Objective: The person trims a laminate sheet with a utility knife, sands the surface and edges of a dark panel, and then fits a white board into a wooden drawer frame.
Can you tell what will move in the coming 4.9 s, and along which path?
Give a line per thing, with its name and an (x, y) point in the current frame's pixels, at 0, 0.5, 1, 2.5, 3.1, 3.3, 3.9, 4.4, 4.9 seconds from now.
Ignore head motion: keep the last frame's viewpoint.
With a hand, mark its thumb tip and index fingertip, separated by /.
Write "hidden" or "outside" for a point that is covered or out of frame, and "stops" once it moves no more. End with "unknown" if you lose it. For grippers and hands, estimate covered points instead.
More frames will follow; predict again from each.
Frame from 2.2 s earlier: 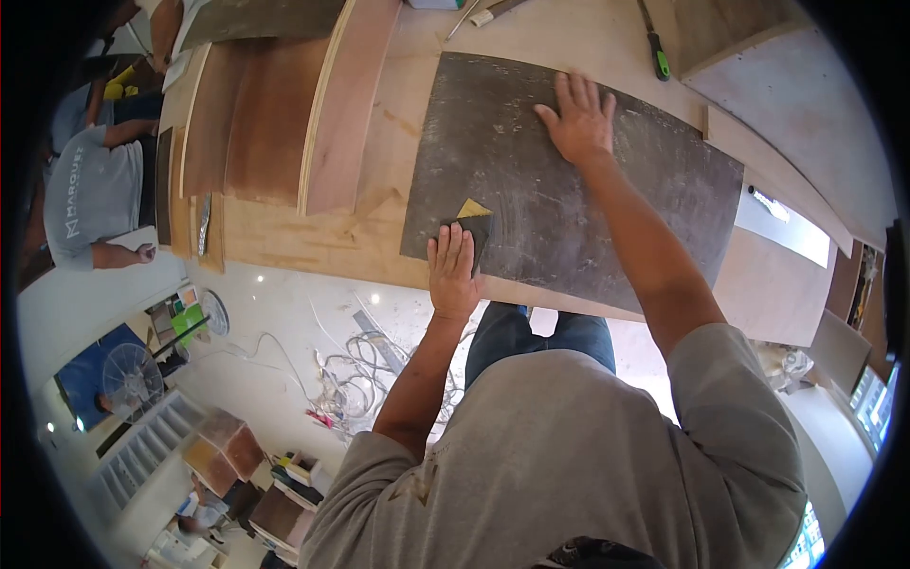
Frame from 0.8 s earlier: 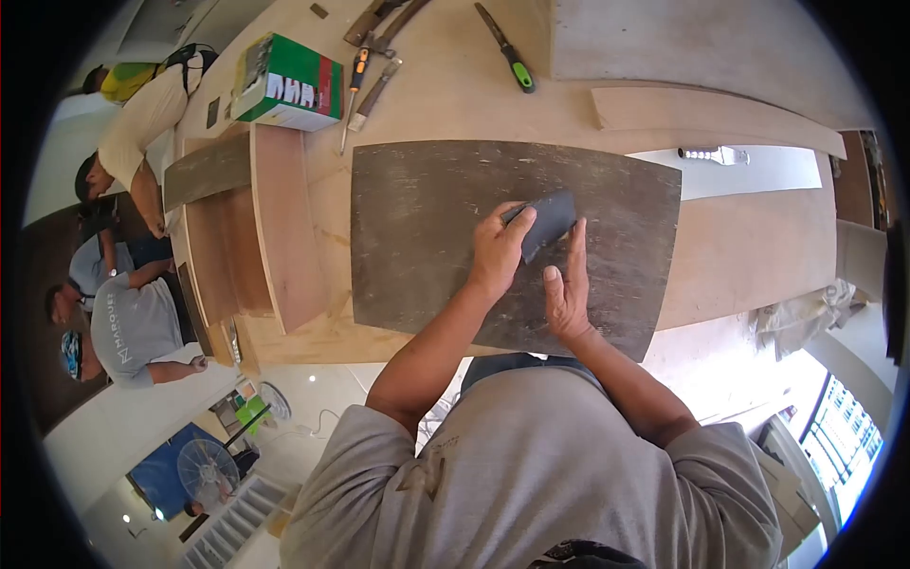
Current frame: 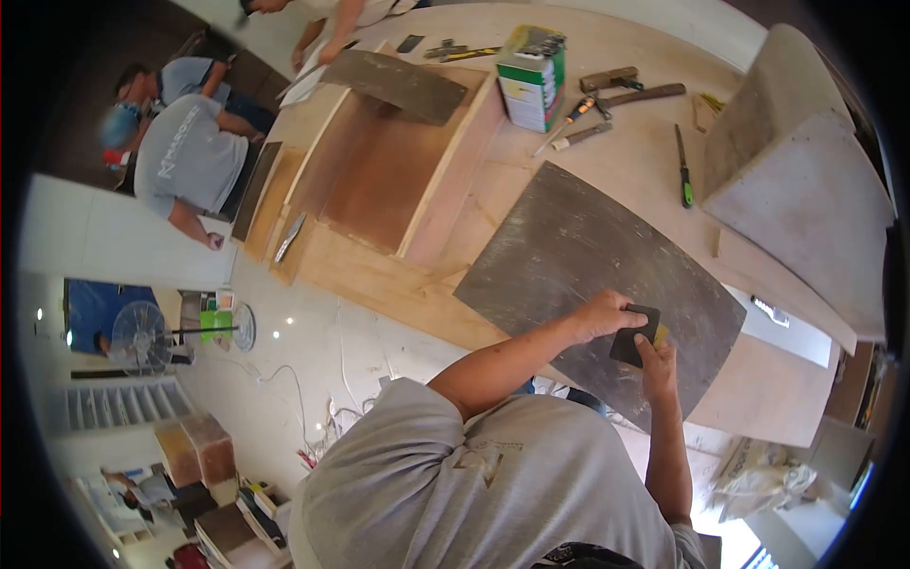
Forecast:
folded black and yellow sandpaper: (637, 336) (632, 339) (644, 348) (659, 265) (722, 304) (628, 238) (653, 247) (687, 287) (692, 343)
left hand: (643, 318)/(639, 319) (640, 316)/(635, 318) (659, 328)/(654, 325) (620, 299)/(618, 264) stops
right hand: (640, 335)/(633, 329) (647, 329)/(633, 330) (651, 339)/(644, 331) (659, 277)/(663, 251) (715, 314)/(731, 295) (624, 252)/(637, 226) (651, 257)/(655, 234) (684, 304)/(693, 278) (690, 353)/(701, 332)

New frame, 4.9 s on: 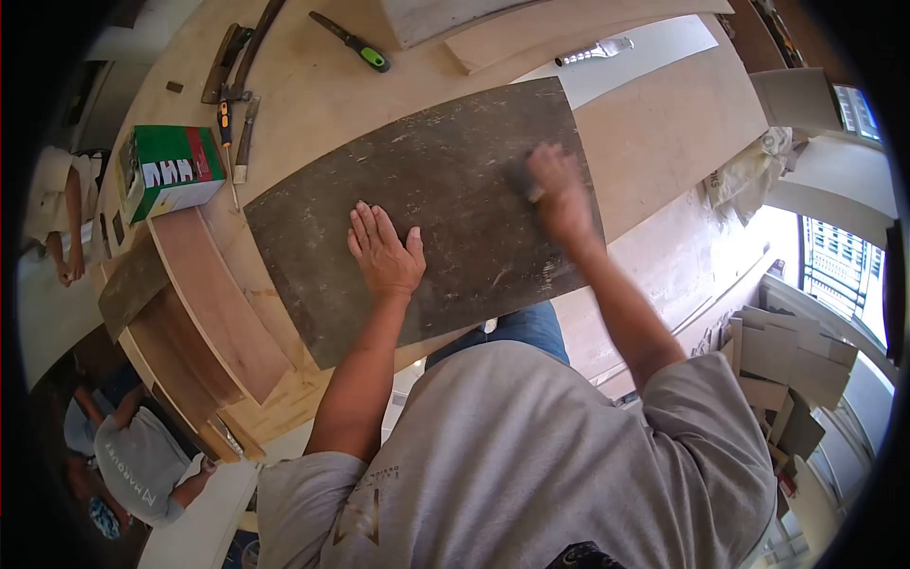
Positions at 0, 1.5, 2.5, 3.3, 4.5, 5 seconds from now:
folded black and yellow sandpaper: (535, 176) (542, 126) (508, 223) (493, 293) (533, 277) (499, 299)
large dark panel: (434, 216) (434, 216) (427, 201) stops
left hand: (414, 229)/(376, 204) (412, 229)/(378, 205) (400, 225)/(360, 211) stops
right hand: (542, 188)/(532, 157) (553, 142)/(542, 109) (524, 227)/(506, 198) (508, 297)/(492, 274) (541, 288)/(535, 260) (506, 306)/(492, 281)

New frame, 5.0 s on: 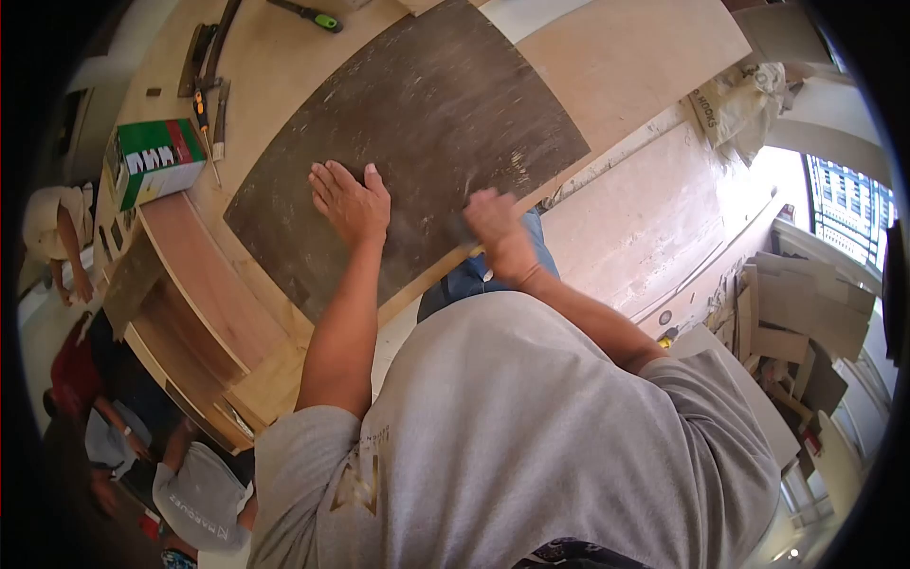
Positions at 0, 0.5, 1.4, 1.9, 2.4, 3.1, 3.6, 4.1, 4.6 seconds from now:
folded black and yellow sandpaper: (476, 228) (440, 206) (497, 80) (292, 241) (336, 212) (573, 83) stops
white laminate strip with dark back: (132, 284) (132, 284) (132, 284) (132, 284) (132, 284) (132, 284) (132, 284) (128, 295) (141, 315)
left hand: (370, 169)/(327, 163) (365, 169)/(325, 163) (327, 221)/(292, 219) (309, 248)/(279, 251) (311, 249)/(283, 251) (247, 334)/(243, 326) (169, 315)/(174, 313) (146, 282)/(149, 276) (156, 324)/(155, 317)
right hand: (488, 238)/(468, 211) (462, 212)/(438, 183) (515, 91)/(495, 61) (309, 237)/(282, 223) (358, 209)/(323, 205) (546, 57)/(562, 34) (508, 106)/(523, 72) (416, 321)/(422, 292) (294, 389)/(308, 369)

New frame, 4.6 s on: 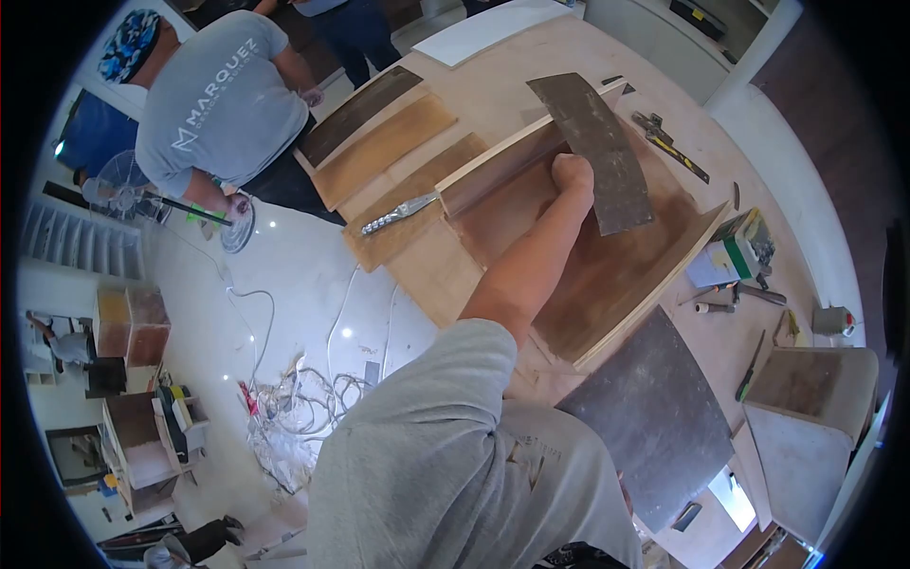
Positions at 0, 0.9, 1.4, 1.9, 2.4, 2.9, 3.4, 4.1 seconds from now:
white laminate strip with dark back: (600, 149) (524, 205) (518, 172) (523, 164) (586, 213) (592, 254) (582, 225) (490, 161)
shiny metal scraper: (400, 213) (400, 213) (400, 213) (400, 213) (400, 213) (393, 250) (500, 253) hidden
left hand: (574, 158)/(579, 157) (490, 206)/(497, 205) (452, 200)/(457, 197) (455, 210)/(458, 200) (392, 215)/(393, 201) (373, 255)/(377, 249) (446, 246)/(454, 239) (355, 229)/(361, 227)
right hand: (604, 461)/(586, 445) (612, 359)/(619, 351) (503, 201)/(553, 212) (478, 190)/(552, 189) (551, 216)/(591, 232) (573, 233)/(619, 250) (576, 232)/(592, 227) (489, 150)/(498, 138)

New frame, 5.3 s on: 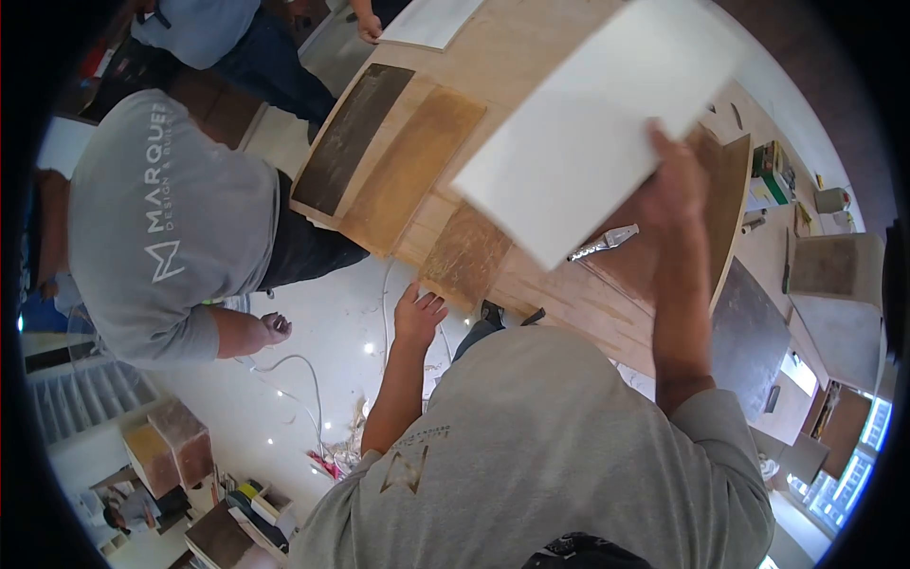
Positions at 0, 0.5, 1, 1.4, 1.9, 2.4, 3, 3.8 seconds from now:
white laminate strip with dark back: (604, 125) (765, 261) (773, 314) (777, 346) (773, 314) (759, 256) (686, 240) (645, 231)
glue-coated wooden board: (472, 249) (494, 175) (646, 139) (705, 239) (636, 156) (608, 224) (629, 208) (644, 189)
left hand: (411, 281)/(421, 285) (426, 197)/(430, 190) (553, 132)/(552, 129) (652, 191)/(652, 192) (536, 176)/(543, 167) (502, 267)/(509, 251) (581, 228)/(584, 227) (574, 248)/(593, 257)
right hand: (652, 119)/(631, 117) (782, 280)/(778, 269) (786, 337)/(782, 323) (786, 367)/(779, 353) (788, 335)/(781, 322) (782, 269)/(771, 259) (716, 243)/(703, 238) (662, 231)/(652, 227)

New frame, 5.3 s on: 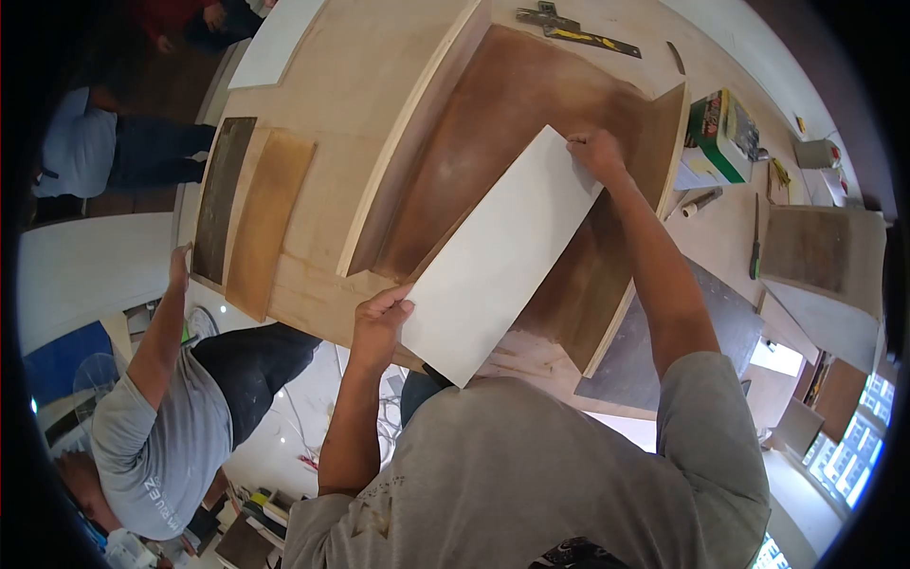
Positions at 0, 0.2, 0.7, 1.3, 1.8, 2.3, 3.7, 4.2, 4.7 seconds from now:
white laminate strip with dark back: (500, 256) (498, 253) (543, 239) (583, 296) (482, 256) (491, 263) (485, 254) stops
left hand: (410, 305)/(416, 286) (410, 298)/(416, 280) (431, 373)/(446, 337) (440, 401)/(443, 371) (394, 327)/(397, 322) (397, 315)/(397, 313) (393, 310)/(390, 306) stops
right hand: (569, 145)/(569, 140) (567, 146)/(567, 140) (631, 122)/(621, 118) (741, 194)/(731, 173) (573, 132)/(571, 131) (577, 144)/(580, 148) (571, 142)/(570, 143) stops

